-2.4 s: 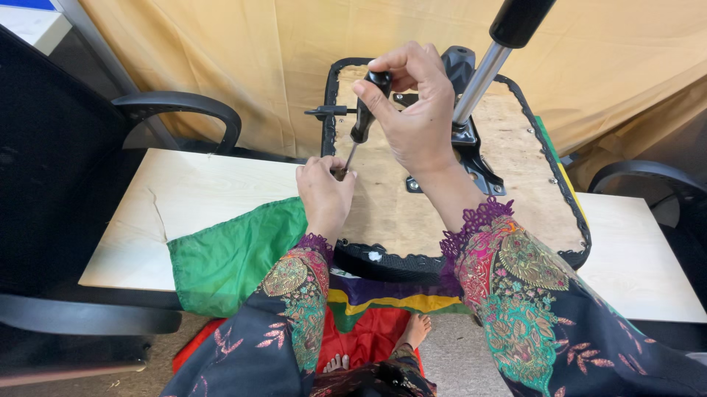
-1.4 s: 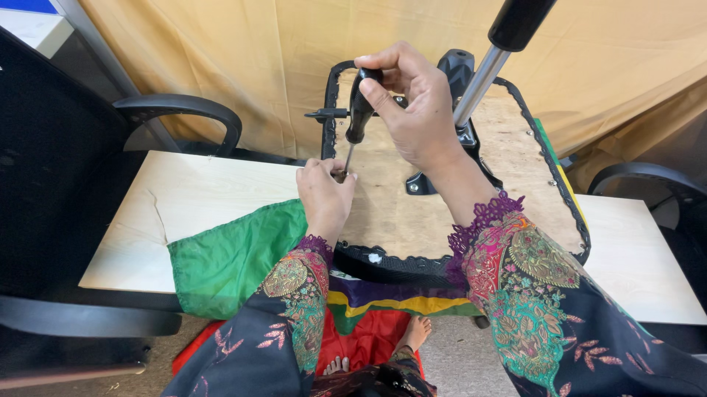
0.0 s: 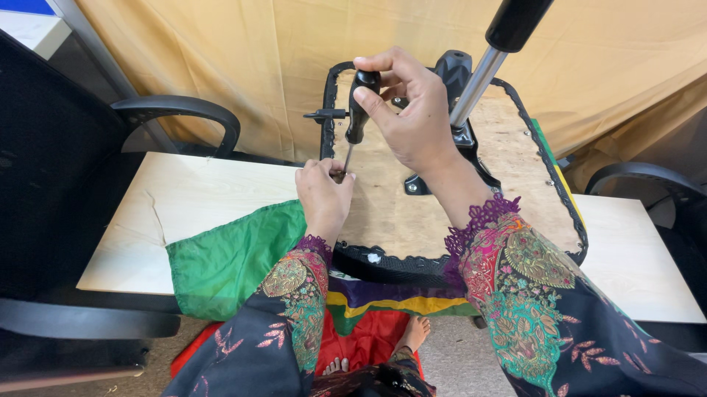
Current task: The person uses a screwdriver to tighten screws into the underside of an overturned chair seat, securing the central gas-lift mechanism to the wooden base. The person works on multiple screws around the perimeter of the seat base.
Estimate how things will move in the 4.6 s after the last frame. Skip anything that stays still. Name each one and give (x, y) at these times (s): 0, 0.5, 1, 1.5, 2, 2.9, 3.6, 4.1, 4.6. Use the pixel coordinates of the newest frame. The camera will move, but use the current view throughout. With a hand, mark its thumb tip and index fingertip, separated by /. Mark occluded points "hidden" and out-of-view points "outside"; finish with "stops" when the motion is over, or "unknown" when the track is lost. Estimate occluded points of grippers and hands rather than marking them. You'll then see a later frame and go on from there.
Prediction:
right hand: (354, 93)/(357, 69) (369, 95)/(371, 76) (361, 88)/(374, 76) (354, 93)/(371, 80) (352, 96)/(372, 79) (364, 87)/(357, 66) (365, 90)/(370, 74) (365, 94)/(373, 76) (363, 104)/(355, 75)

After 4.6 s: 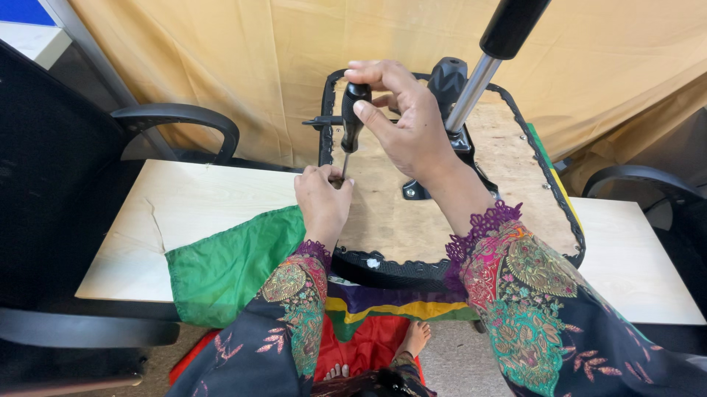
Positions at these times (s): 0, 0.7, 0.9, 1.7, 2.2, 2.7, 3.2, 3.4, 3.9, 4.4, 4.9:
black-handled screwdriver: (351, 131) (354, 129) (355, 134) (365, 137) (363, 134) (359, 132) (353, 132) (354, 132) (352, 131) (357, 131) (358, 134)
right hand: (359, 111)/(352, 83) (354, 105)/(357, 82) (349, 111)/(359, 89) (354, 107)/(378, 92) (365, 100)/(377, 84) (366, 108)/(374, 86) (358, 107)/(362, 83) (345, 101)/(362, 80) (351, 106)/(357, 82) (366, 104)/(372, 83) (347, 104)/(371, 87)

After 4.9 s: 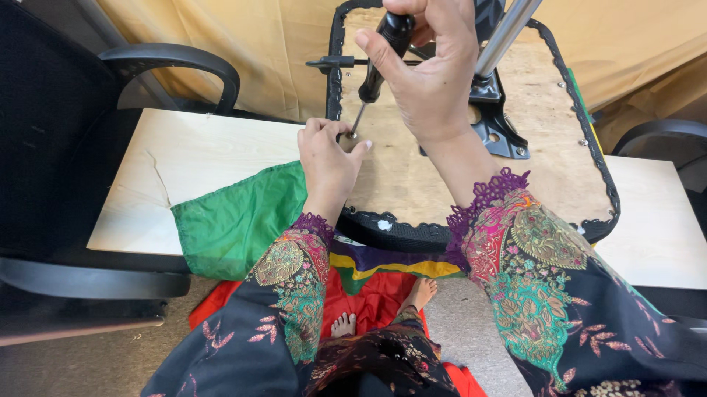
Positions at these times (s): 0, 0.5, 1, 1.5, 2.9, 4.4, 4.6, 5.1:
black-handled screwdriver: (376, 75) (376, 72) (366, 72) (367, 73) (367, 78) (405, 91) (411, 100) (431, 106)
right hand: (363, 35)/(395, 11) (367, 33)/(401, 0) (365, 34)/(380, 2) (378, 39)/(383, 1) (347, 49)/(377, 9) (370, 44)/(395, 20) (395, 50)/(390, 22) (374, 52)/(421, 45)

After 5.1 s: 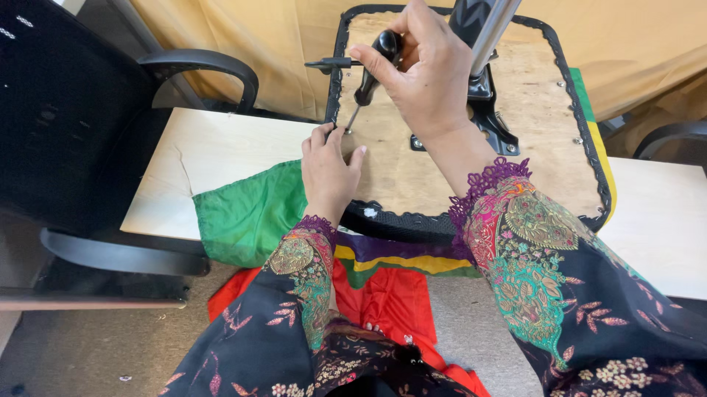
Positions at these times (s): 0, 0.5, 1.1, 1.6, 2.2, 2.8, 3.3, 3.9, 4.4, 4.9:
black-handled screwdriver: (369, 83) (455, 93) (545, 135) (531, 151) (531, 151) (531, 151) (531, 151) (526, 139) stops
small silver screw: hidden hidden hidden hidden (509, 110) (406, 135) (402, 153) (318, 164) (331, 187) (335, 183)
left hand: (362, 150)/(342, 129) (360, 151)/(342, 130) (359, 153)/(339, 131) (357, 153)/(337, 132) (353, 156)/(335, 132) (415, 143)/(404, 132) (399, 149)/(396, 149) (313, 157)/(309, 149) (328, 178)/(324, 170) (334, 190)/(330, 169)
right hand: (353, 46)/(396, 39) (517, 57)/(512, 93) (528, 158)/(560, 159) (514, 124)/(516, 120) (517, 124)/(512, 125) (415, 143)/(419, 140) (411, 157)/(412, 152) (492, 172)/(504, 146) (502, 169)/(508, 147) (525, 163)/(538, 146)

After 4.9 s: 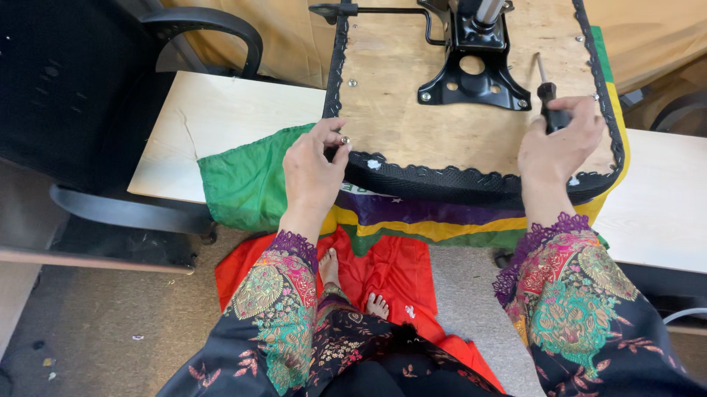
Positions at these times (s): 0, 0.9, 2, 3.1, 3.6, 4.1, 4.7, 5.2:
black-handled screwdriver: (548, 96) outside hidden hidden hidden hidden hidden hidden
left hand: (345, 148)/(341, 126) (350, 141)/(343, 141) stops
right hand: (543, 125)/(558, 106) (390, 34)/outside (355, 62)/outside (346, 74)/outside (341, 80)/(352, 8) (324, 86)/(328, 16) (340, 52)/(365, 2) (335, 56)/outside

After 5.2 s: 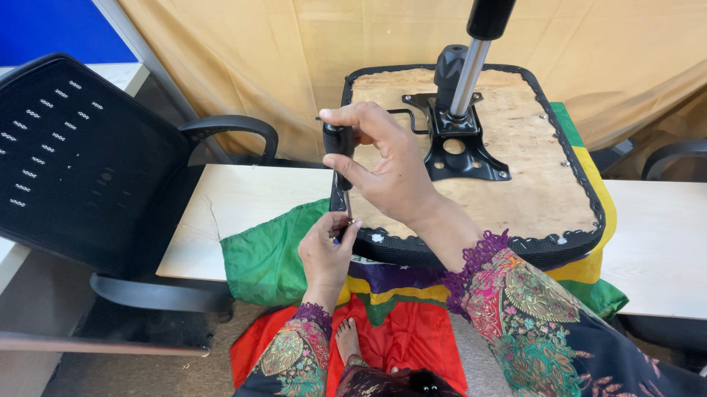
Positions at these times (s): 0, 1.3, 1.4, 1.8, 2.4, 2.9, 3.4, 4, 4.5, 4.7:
right hand: (326, 161)/(324, 117) (311, 161)/(322, 122) (315, 159)/(322, 119) (309, 159)/(311, 127) (306, 157)/(314, 131) (311, 146)/(307, 123) (313, 142)/(305, 120) (316, 144)/(316, 116) (327, 131)/(326, 115) (319, 139)/(334, 121)

